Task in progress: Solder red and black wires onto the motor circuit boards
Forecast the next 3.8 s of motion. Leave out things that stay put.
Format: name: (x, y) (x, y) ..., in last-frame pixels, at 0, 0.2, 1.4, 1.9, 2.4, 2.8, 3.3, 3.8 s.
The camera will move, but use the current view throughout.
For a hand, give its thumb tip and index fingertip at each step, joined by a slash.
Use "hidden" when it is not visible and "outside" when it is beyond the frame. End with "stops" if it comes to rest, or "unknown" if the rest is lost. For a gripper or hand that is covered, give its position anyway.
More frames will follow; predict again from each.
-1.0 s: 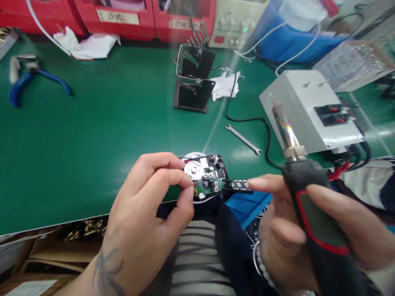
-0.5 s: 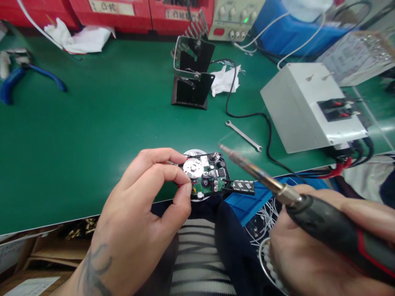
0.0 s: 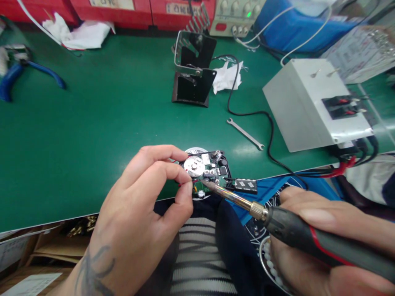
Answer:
black and red soldering iron: (299, 234) (297, 233) (297, 232) (294, 220) (290, 204) (288, 193) (282, 187) (346, 182)
thin silver solder wire: hidden hidden hidden hidden hidden hidden (170, 153) (132, 183)
left hand: (177, 177)/(187, 186) (178, 177)/(186, 186) (179, 175)/(186, 186) (177, 175)/(185, 187) (177, 178)/(185, 189) (179, 177)/(188, 186) (165, 191)/(176, 200) (170, 224)/(184, 236)
right hand: (342, 268)/(313, 223) (333, 274)/(313, 224) (308, 266)/(309, 220) unknown

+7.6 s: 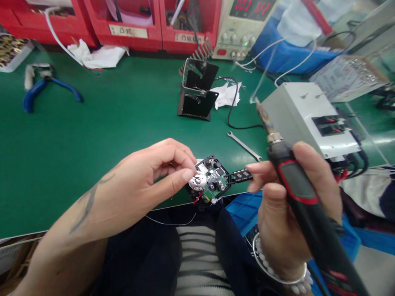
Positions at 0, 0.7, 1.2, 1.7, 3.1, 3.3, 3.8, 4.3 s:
black and red soldering iron: (295, 183) (291, 207) (294, 208) (295, 209) (314, 198) (309, 225) (297, 223) (297, 225)
left hand: (189, 170)/(193, 179) (191, 169)/(191, 174) (191, 169)/(191, 176) (191, 170)/(191, 176) (190, 188)/(191, 198) (190, 186)/(191, 197) (191, 186)/(193, 195) (187, 188)/(189, 196)
right hand: (261, 187)/(301, 148) (327, 214)/(293, 181) (338, 223)/(327, 201) (280, 187)/(298, 166) (376, 239)/(342, 186) (374, 246)/(314, 199) (357, 242)/(328, 204) (351, 227)/(321, 189)

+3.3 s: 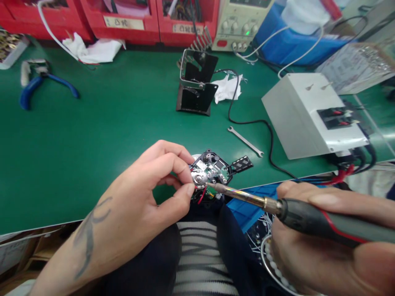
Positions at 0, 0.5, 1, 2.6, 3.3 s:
black and red soldering iron: (312, 220) (299, 219) (298, 221) (339, 216) (274, 177)
left hand: (187, 181)/(188, 193) (189, 181)/(191, 190) (185, 184)/(187, 192) (183, 186)/(190, 189) (203, 172)/(198, 183)
right hand: (383, 242)/(318, 193) (363, 238)/(332, 198) (358, 222)/(325, 182) (276, 217)/(311, 180) (235, 176)/(261, 146)

